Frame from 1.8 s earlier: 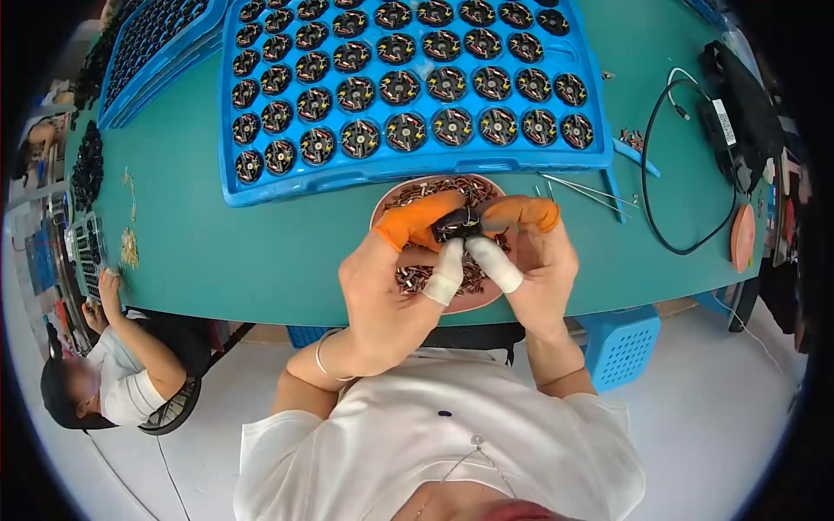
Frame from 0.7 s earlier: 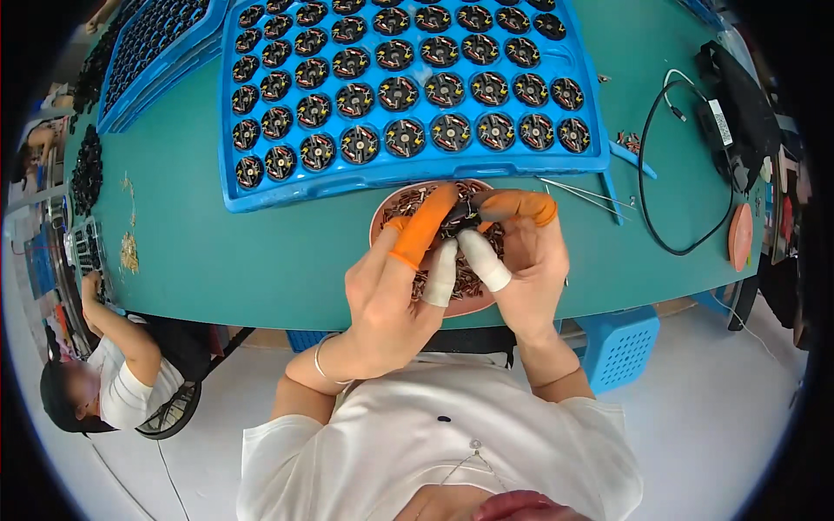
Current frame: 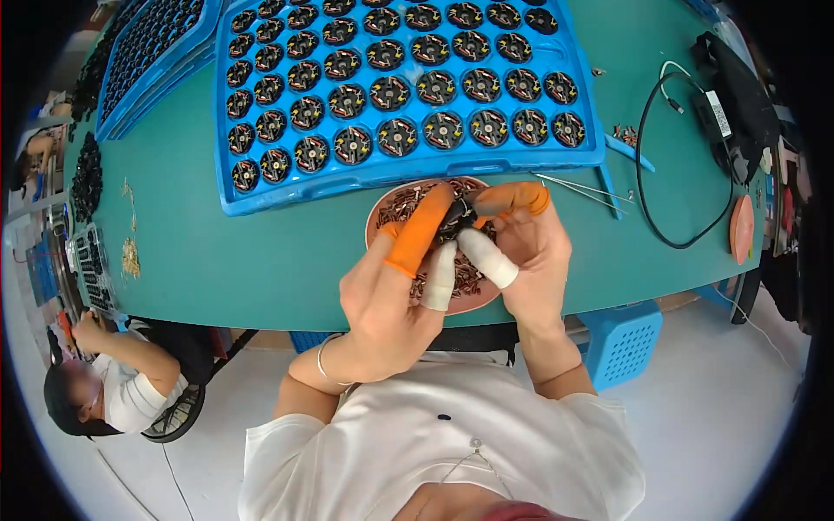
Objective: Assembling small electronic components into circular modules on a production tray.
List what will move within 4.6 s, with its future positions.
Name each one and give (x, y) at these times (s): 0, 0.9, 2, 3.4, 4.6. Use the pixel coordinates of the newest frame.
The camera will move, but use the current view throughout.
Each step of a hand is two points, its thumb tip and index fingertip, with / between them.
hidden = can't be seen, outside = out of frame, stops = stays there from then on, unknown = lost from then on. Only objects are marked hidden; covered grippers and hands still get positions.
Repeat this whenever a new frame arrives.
round black module: (455, 218) (453, 217) (534, 110) (551, 54) (551, 54)
round black module: (542, 21) (542, 21) (542, 21) outside (410, 277)
left hand: (443, 251)/(432, 201) (447, 242)/(438, 193) (519, 140)/(545, 83) outside (443, 267)/(444, 244)
right hand: (463, 242)/(482, 194) (468, 246)/(487, 210) (547, 219)/(575, 166) (463, 266)/(456, 247) (454, 260)/(453, 233)

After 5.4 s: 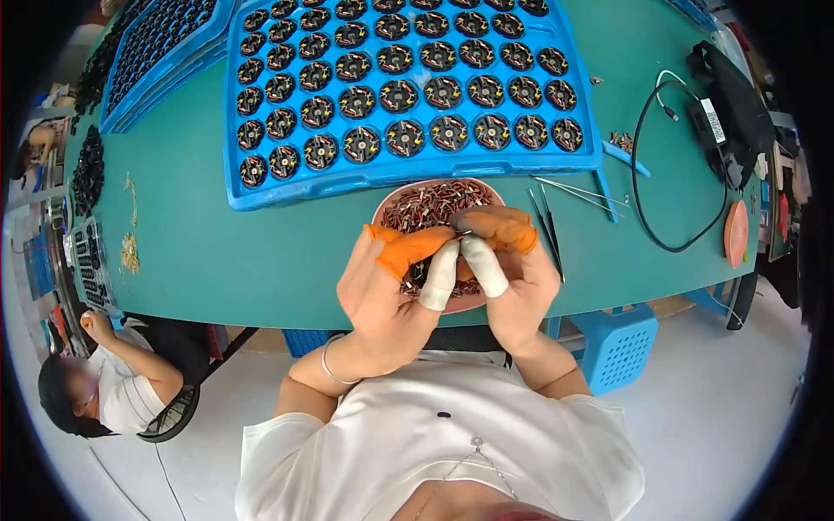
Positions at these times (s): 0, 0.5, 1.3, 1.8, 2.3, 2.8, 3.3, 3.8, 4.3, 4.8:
round black module: (422, 270) (459, 237) (454, 226) (453, 222) (439, 211) (448, 219) (453, 222) (457, 221) (461, 224) (464, 220)
small copper coil component: (461, 234) (488, 213) (468, 240) (467, 238) (487, 230) (469, 232) (471, 239) hidden hidden hidden
left hand: (446, 252)/(440, 237) (464, 263)/(450, 215) (452, 260)/(435, 205) (450, 259)/(434, 200) (438, 233)/(420, 187) (450, 240)/(430, 196) (448, 245)/(435, 196) (447, 251)/(439, 199) (456, 250)/(445, 208) (451, 248)/(450, 204)
right hand: (464, 246)/(468, 222) (498, 216)/(501, 197) (480, 243)/(480, 226) (478, 244)/(478, 225) (488, 241)/(495, 215) (475, 242)/(485, 229) (473, 253)/(484, 227) (475, 248)/(491, 217) (474, 244)/(496, 212) (469, 244)/(495, 209)

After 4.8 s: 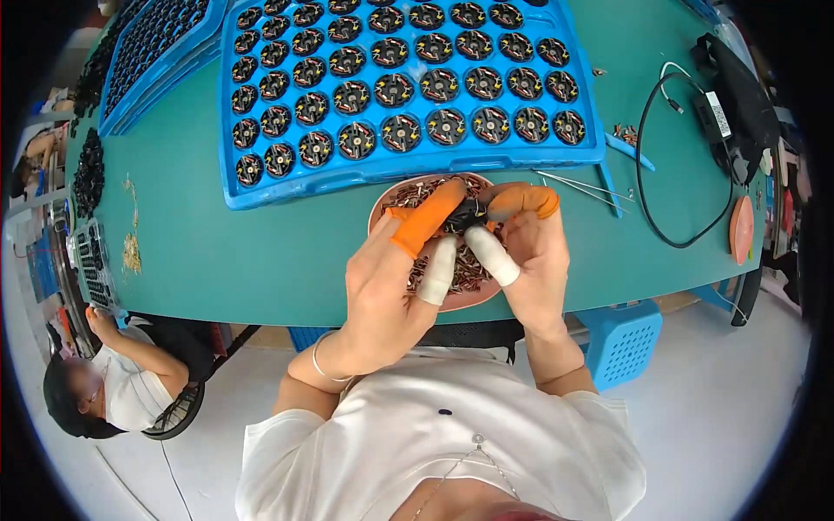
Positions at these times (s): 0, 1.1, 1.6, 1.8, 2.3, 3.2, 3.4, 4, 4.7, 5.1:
round black module: (464, 215) (463, 207) (454, 200) (455, 201) (457, 207) (413, 215) (385, 218) (420, 256) (429, 281) (436, 266)
small copper coil component: hidden hidden hidden hidden hidden hidden hidden (460, 259) (454, 274) (462, 247)
left hand: (450, 245)/(448, 199) (439, 235)/(440, 197) (448, 235)/(429, 189) (451, 232)/(432, 190) (447, 239)/(436, 189) (418, 238)/(410, 186) (386, 230)/(380, 183) (441, 269)/(432, 235) (451, 289)/(445, 269) (456, 278)/(454, 262)
right hand: (468, 240)/(495, 204) (465, 232)/(493, 189) (472, 226)/(486, 185) (471, 225)/(486, 188) (464, 239)/(488, 201) (462, 259)/(478, 215) (458, 280)/(460, 258) (474, 264)/(480, 246) (466, 276)/(473, 251) (470, 252)/(475, 225)

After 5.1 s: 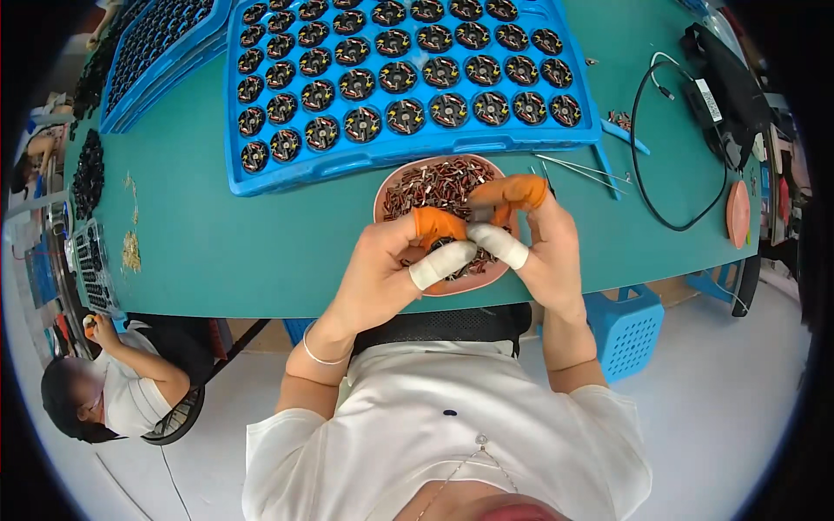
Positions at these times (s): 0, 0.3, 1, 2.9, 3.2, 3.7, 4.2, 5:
round black module: (443, 246) (436, 238) (426, 248) (456, 202) (452, 197) (449, 202) (433, 197) (446, 202)
small copper coil component: (468, 227) (478, 229) (465, 223) (474, 212) (464, 214) (459, 218) (453, 218) (465, 220)
left hand: (463, 256)/(460, 242) (461, 246)/(465, 230) (456, 241)/(445, 220) (454, 230)/(423, 162) (453, 230)/(437, 169) (452, 236)/(434, 177) (432, 216)/(414, 171) (445, 225)/(428, 174)

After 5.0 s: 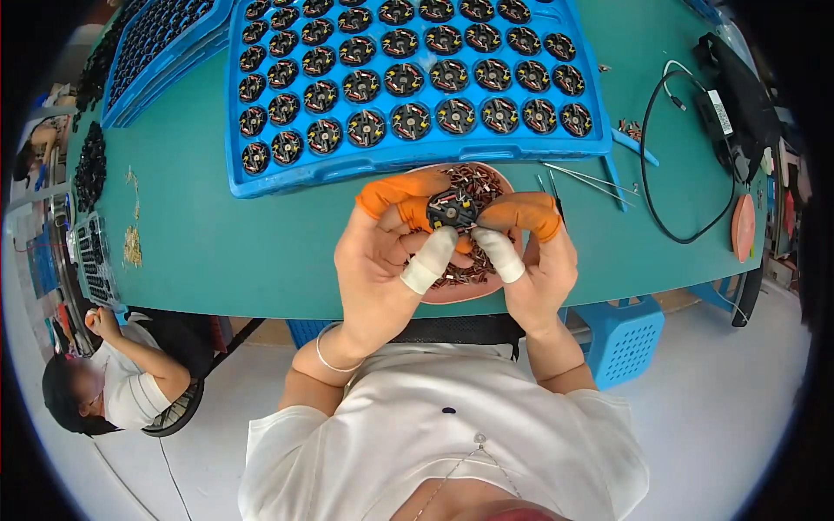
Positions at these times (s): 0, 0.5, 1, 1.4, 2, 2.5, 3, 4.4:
round black module: (452, 211) (463, 222) (465, 224) (463, 221) (473, 209) (478, 206) (464, 199) (465, 201)
left hand: (450, 235)/(435, 183) (459, 249)/(447, 184) (460, 249)/(451, 197) (460, 244)/(445, 196) (466, 232)/(453, 189) (460, 232)/(452, 191) (462, 229)/(442, 186) (462, 228)/(443, 183)
right hand: (479, 233)/(492, 219) (478, 258)/(510, 211) (483, 251)/(503, 213) (475, 246)/(498, 209) (481, 235)/(505, 193) (478, 231)/(510, 192) (486, 223)/(496, 186) (482, 223)/(500, 197)

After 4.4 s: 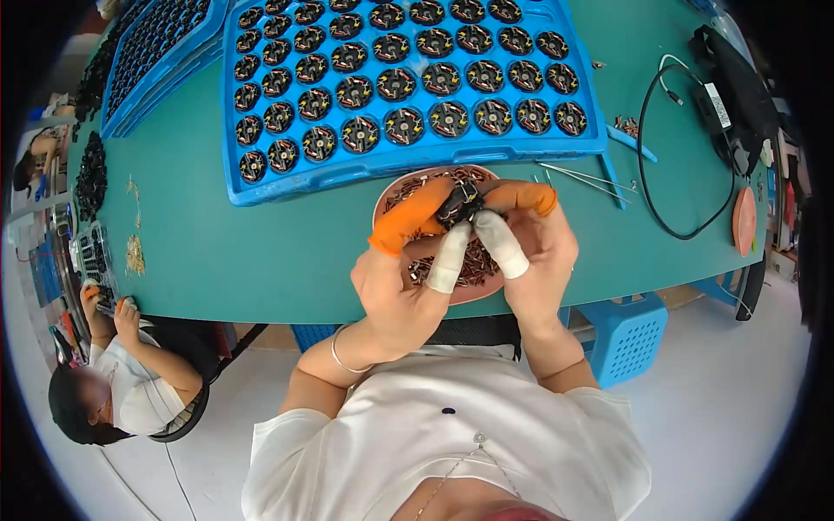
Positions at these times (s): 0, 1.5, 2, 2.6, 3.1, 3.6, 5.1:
round black module: (459, 204) (464, 206) (511, 134) (539, 13) stops
round black module: hidden hidden outside outside outside outside (396, 216)
left hand: (456, 232)/(435, 188) (463, 245)/(446, 193) (484, 157)/(516, 99) (523, 9)/outside (532, 13)/(534, 1) outside (405, 205)/(410, 184)
right hand: (476, 226)/(493, 199) (480, 226)/(506, 195) (529, 207)/(553, 167) (464, 257)/(464, 235) (457, 264)/(454, 238) (462, 264)/(448, 237) (463, 245)/(472, 222)

